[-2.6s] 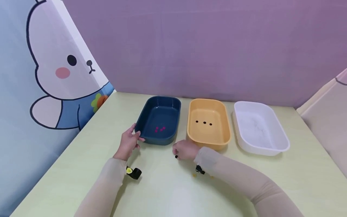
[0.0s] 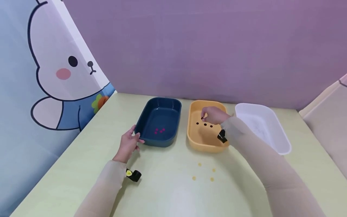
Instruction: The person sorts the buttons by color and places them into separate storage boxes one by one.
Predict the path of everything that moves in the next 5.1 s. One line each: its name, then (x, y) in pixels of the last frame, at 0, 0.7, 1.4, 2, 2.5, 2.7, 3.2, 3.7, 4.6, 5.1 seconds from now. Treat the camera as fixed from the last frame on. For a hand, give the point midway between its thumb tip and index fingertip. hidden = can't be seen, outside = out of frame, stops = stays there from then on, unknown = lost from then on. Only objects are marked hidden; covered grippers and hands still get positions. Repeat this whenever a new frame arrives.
black button: (202, 118) (202, 127) (201, 134) stops
yellow button: (214, 170) (214, 170) (214, 170) (214, 170) (214, 170) (214, 170) (212, 172) (212, 173) (238, 169) (253, 137)
right hand: (201, 120) (202, 128) (200, 127) (203, 157) (211, 172) (211, 173) (210, 175) (213, 177) (237, 170) (252, 137)

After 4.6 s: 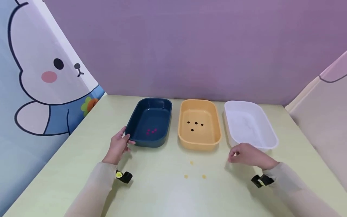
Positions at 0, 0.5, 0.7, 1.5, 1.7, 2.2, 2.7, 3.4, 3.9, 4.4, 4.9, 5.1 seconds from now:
yellow button: (228, 162) (241, 130) (240, 123) (237, 121) (238, 123) (235, 125) stops
yellow button: (204, 177) (204, 177) (204, 177) (204, 177) (204, 177) (204, 177) (204, 177) (204, 177) (204, 177) (202, 178) (219, 167) (229, 157)
right hand: (228, 162) (240, 130) (240, 123) (238, 121) (239, 124) (237, 126) (231, 116) (202, 169) (202, 179) (204, 180) (218, 168) (229, 158)

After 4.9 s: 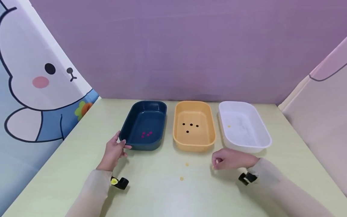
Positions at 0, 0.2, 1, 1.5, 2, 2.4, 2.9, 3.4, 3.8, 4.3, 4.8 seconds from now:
yellow button: (215, 168) (225, 158) (243, 130) (237, 122) (237, 122) (237, 124) (235, 126) stops
right hand: (214, 169) (224, 158) (243, 131) (238, 122) (237, 123) (237, 126) (236, 128) (235, 123) (222, 122) (206, 133) (187, 154)

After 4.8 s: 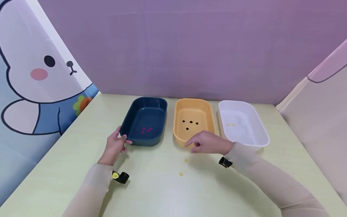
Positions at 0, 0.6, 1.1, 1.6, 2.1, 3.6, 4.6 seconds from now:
yellow button: (181, 174) (181, 174) (181, 174) (181, 175) (181, 176) (195, 171) (231, 153)
right hand: (188, 150) (180, 168) (181, 176) (180, 177) (182, 177) (197, 171) (230, 153)

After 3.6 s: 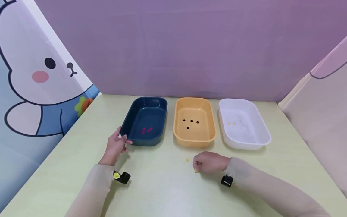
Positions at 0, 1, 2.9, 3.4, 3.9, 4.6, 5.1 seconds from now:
yellow button: (196, 171) (231, 152) hidden hidden (239, 122) stops
right hand: (197, 170) (231, 152) unknown

